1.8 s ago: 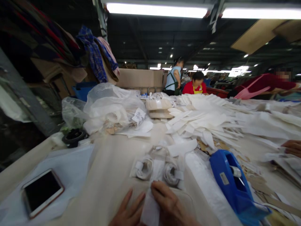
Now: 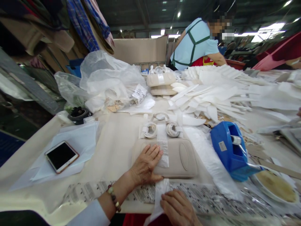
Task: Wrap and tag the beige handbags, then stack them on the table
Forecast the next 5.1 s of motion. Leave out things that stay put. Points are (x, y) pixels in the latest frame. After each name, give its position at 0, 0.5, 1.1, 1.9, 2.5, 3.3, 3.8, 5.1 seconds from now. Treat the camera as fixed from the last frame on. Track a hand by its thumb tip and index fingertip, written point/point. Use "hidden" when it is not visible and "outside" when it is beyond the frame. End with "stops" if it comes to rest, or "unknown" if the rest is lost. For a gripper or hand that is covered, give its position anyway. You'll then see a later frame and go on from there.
white tissue paper strip: (163, 164) (164, 166) (163, 168) (163, 168) (164, 168) (162, 153) (163, 151) (162, 170)
left hand: (161, 178)/(162, 153) (162, 178)/(162, 152) (162, 177)/(162, 152) (162, 177)/(162, 152) (163, 178)/(162, 152) (163, 163)/(163, 158) (160, 160)/(163, 152) (164, 176)/(163, 154)
right hand: (168, 206)/(160, 204) (167, 211)/(163, 215) (173, 211)/(164, 208) (171, 215)/(163, 209) (169, 211)/(164, 216) (162, 145)/(165, 153) (171, 171)/(155, 156) (166, 201)/(161, 204)

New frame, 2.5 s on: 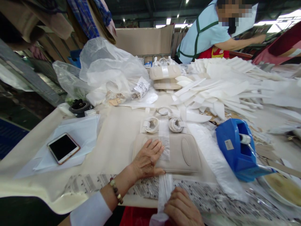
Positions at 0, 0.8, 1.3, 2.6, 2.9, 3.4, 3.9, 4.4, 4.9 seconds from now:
white tissue paper strip: (165, 164) (164, 149) (165, 147) (162, 166) (163, 155) (164, 150) (168, 150) (169, 151) (160, 149)
left hand: (164, 174)/(164, 148) (165, 159)/(164, 154) (161, 156)/(165, 148) (165, 172)/(164, 150) (160, 163)/(164, 157) (157, 162)/(163, 157) (161, 152)/(166, 145) (162, 154)/(166, 148) (162, 151)/(166, 147)
right hand: (169, 209)/(164, 213) (164, 141)/(167, 150) (173, 168)/(156, 152) (167, 199)/(161, 201) (167, 139)/(168, 146) (169, 139)/(167, 143) (167, 136)/(168, 140) (171, 132)/(172, 126) (282, 161)/(281, 162)

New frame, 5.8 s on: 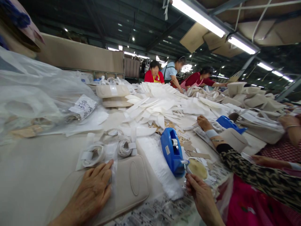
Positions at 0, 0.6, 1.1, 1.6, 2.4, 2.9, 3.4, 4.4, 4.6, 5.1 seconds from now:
beige handbag: (109, 183) (109, 183) (109, 183) (109, 183) (109, 183) (109, 183) (109, 183) (109, 183) (109, 183) (115, 181)
white tissue paper strip: (111, 178) (111, 180) (115, 175) (109, 179) (110, 179) (110, 179) (110, 179) (110, 179) (110, 179) (104, 185)
piece of clear tape: (186, 171) (129, 165) (112, 152) (109, 156) hidden hidden hidden hidden hidden hidden
piece of clear tape: hidden hidden hidden hidden (181, 151) (185, 170) (159, 162) (112, 147) (111, 148) hidden
left hand: (106, 184)/(113, 174) (111, 186)/(114, 174) (113, 186)/(115, 174) (105, 187)/(109, 171) (108, 184)/(114, 168) (107, 185)/(114, 167) (112, 187)/(115, 166) (112, 186)/(115, 167) (109, 187)/(112, 169) (83, 176)/(78, 166)
right hand: (187, 176)/(186, 181) (131, 168)/(137, 173) (112, 155)/(112, 150) (114, 171)/(103, 170) (183, 152)/(181, 158) (186, 177)/(184, 180) unknown

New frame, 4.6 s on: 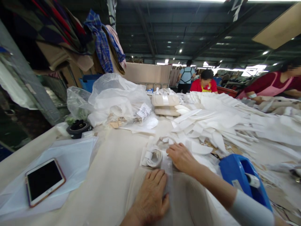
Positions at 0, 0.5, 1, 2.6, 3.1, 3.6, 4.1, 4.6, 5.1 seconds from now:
beige handbag: (167, 195) (166, 192) (162, 222) stops
white tissue paper strip: (169, 187) (167, 191) (171, 210) stops
brown hang tag with string: hidden hidden hidden (262, 183) outside outside hidden hidden outside
left hand: (165, 195)/(169, 178) (148, 172)/(145, 161) (141, 169)/(139, 162) unknown
right hand: (170, 157)/(167, 159) (199, 191)/(198, 175) (212, 221)/(212, 199) (261, 169)/(262, 171) outside outside unknown

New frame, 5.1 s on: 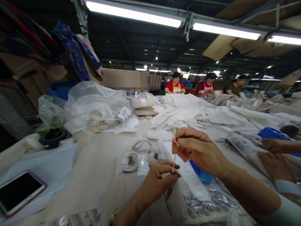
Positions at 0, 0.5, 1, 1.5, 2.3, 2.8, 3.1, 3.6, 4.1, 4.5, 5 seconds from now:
brown hang tag with string: (170, 190) (167, 180) (167, 180) (168, 178) (173, 172) (164, 180) (153, 158) (147, 147) (148, 147) (148, 146) (147, 145)
left hand: (180, 176)/(184, 177) (172, 171)/(178, 170) (169, 168)/(177, 168) (171, 167)/(177, 166) (179, 148)/(181, 155) (162, 152)/(164, 157) (157, 156)/(157, 153) (150, 135)/(150, 136) (148, 139)/(148, 142) (151, 143)/(150, 146) (150, 140)/(150, 142)
right hand: (177, 141)/(175, 142) (174, 140)/(172, 140) (174, 140)/(172, 140) (175, 141)/(173, 142) (175, 145)/(172, 147) (166, 159)/(161, 159) (165, 148)/(167, 155) (150, 138)/(152, 138) (150, 143)/(152, 142) (155, 138)/(156, 137) unknown

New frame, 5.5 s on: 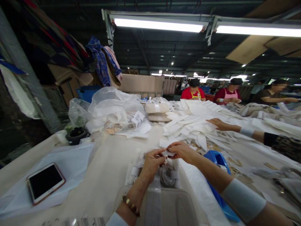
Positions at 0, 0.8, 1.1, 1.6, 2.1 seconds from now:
brown hang tag with string: (163, 160) (161, 159) (160, 159) (161, 151) (169, 141)
left hand: (167, 158)/(167, 150) (163, 156)/(162, 147) (162, 157)/(162, 155) (159, 149)/(158, 154) (164, 153)/(167, 155)
right hand: (168, 150)/(166, 151) (164, 155)/(164, 159) (160, 155)/(161, 157) (166, 154)/(165, 147) (170, 149)/(168, 151)

